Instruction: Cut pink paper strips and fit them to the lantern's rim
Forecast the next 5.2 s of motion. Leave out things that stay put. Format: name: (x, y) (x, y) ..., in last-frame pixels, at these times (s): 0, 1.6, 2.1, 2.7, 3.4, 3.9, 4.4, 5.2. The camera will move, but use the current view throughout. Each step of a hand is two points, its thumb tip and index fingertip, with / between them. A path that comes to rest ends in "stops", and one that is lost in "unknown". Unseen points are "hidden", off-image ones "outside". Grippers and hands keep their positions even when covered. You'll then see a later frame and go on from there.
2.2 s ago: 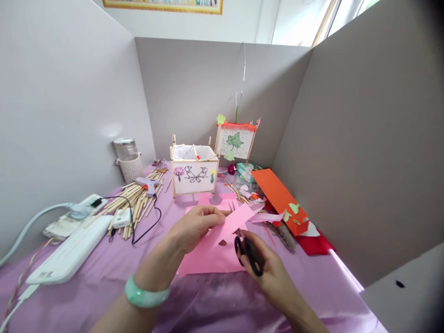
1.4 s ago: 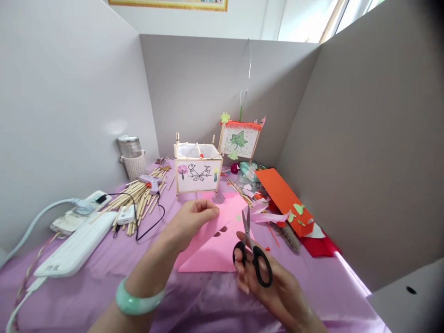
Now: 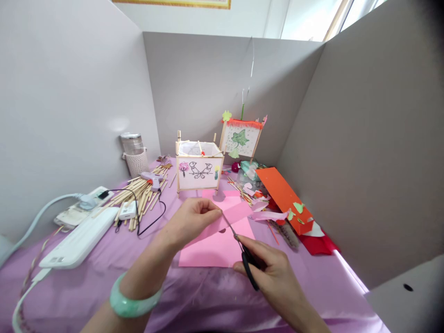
black-handled scissors: (243, 248) (242, 232) stops
pink paper strip: (208, 228) (202, 211) (203, 211) (201, 213) (216, 188) (208, 169) (202, 156) (203, 154)
left hand: (223, 213)/(223, 220) (211, 194)/(213, 193) (209, 193)/(208, 194) (214, 196)/(213, 196) (202, 185)/(201, 190) (196, 172)/(193, 174) (190, 158)/(190, 164) (198, 156)/(204, 154)

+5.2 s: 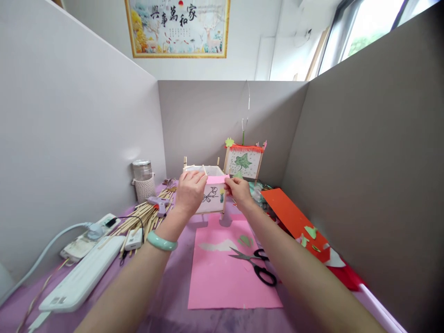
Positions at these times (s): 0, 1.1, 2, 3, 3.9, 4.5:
left hand: (206, 182)/(211, 179) (211, 185)/(215, 183) (210, 186)/(215, 181) (202, 188)/(212, 182) (200, 191)/(208, 184) (200, 187)/(203, 180)
right hand: (225, 179)/(227, 184) (225, 183)/(224, 182) (223, 193)/(219, 178) (226, 195)/(216, 180) (225, 192)/(217, 182) (226, 194)/(219, 184)

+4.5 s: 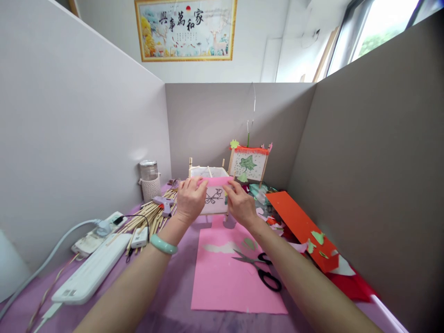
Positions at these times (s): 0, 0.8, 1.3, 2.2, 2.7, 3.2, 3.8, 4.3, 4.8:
black-handled scissors: (258, 265) (258, 265) (258, 265) (258, 265) (258, 265) (258, 265) (258, 265) (257, 266) (273, 241)
pink paper strip: (212, 182) (217, 212) (231, 215) (234, 234) (244, 225) (234, 208) (218, 210) (219, 209) (217, 206)
left hand: (205, 188)/(208, 181) (210, 197)/(213, 196) (228, 216)/(225, 221) (237, 232)/(228, 237) (237, 240)/(233, 237) (216, 206)/(213, 203) (230, 216)/(229, 221) (234, 222)/(233, 223) (231, 220)/(231, 223)
right hand: (231, 196)/(223, 186) (226, 201)/(224, 200) (232, 220)/(227, 210) (245, 216)/(249, 223) (260, 210)/(263, 217) (254, 213)/(256, 217) (240, 224)/(242, 232) (271, 274)/(264, 269) (278, 244)/(269, 230)

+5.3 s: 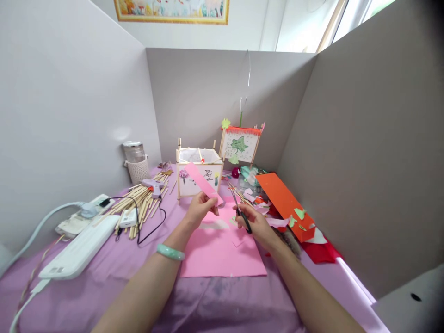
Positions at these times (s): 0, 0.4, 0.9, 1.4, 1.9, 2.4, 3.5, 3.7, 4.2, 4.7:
black-handled scissors: (241, 213) (233, 221) (233, 221) (233, 221) (234, 221) (254, 204) (244, 206) (242, 206) (230, 222) (231, 221)
pink paper strip: (203, 184) (202, 183) (202, 183) (203, 183) (204, 183) (233, 216) (218, 202) (205, 197) (197, 196) (199, 197)
left hand: (219, 199)/(217, 201) (218, 199)/(214, 199) (218, 200)/(215, 201) (218, 200)/(216, 200) (217, 200)/(215, 201) (229, 236)/(230, 238) (238, 208)/(238, 215) (226, 198)/(227, 207) (219, 194)/(223, 204) (220, 195)/(224, 205)
right hand: (235, 219)/(233, 210) (229, 230)/(229, 218) (229, 229)/(228, 218) (228, 229)/(228, 219) (228, 228)/(229, 221) (246, 205)/(250, 199) unknown

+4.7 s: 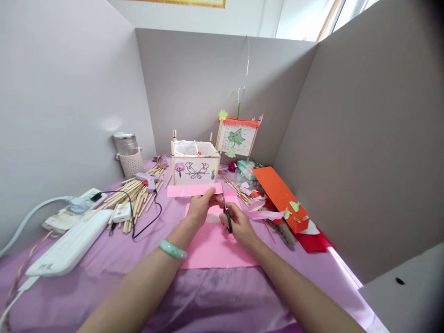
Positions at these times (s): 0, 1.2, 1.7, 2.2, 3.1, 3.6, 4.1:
black-handled scissors: (227, 214) (227, 214) (242, 200) (240, 200) (220, 214) stops
pink paper strip: (195, 191) (195, 190) (204, 192) (203, 180) (205, 186) (220, 184) (220, 184)
left hand: (216, 188)/(220, 198) (217, 189)/(220, 197) (223, 194)/(223, 202) (215, 182)/(215, 191) (207, 187)/(206, 193) (213, 192)/(208, 191) (211, 190)/(208, 190)
right hand: (220, 215)/(220, 208) (220, 216)/(221, 211) (231, 204)/(237, 196) (234, 206)/(237, 198) (268, 279)/(238, 265) unknown

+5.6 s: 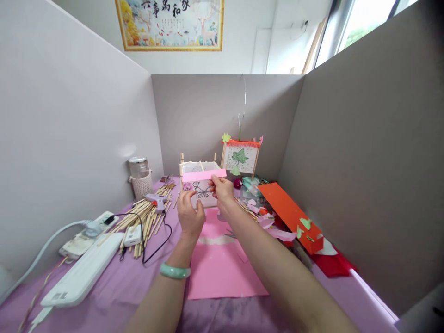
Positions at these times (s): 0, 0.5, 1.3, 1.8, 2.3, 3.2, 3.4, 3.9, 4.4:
black-handled scissors: (230, 235) (230, 235) (230, 235) (230, 235) (240, 231) (256, 223) (249, 219) (242, 229) (239, 232)
pink paper strip: (204, 175) (205, 175) (204, 176) (204, 176) (203, 203) (200, 205) (199, 207) (204, 208) (207, 209)
left hand: (198, 200)/(198, 192) (198, 201)/(198, 193) (199, 202)/(200, 194) (200, 202)/(202, 196) (215, 201)/(216, 209) (217, 205)/(217, 206) (217, 205)/(219, 206) (220, 208)/(222, 211) (223, 210)/(226, 214)
right hand: (212, 175)/(212, 180) (211, 177)/(211, 181) (213, 174)/(211, 181) (215, 174)/(214, 181) (219, 197)/(221, 206) (257, 227)/(256, 223) (254, 215)/(246, 209) (237, 230)/(235, 224) (234, 234)/(233, 229)

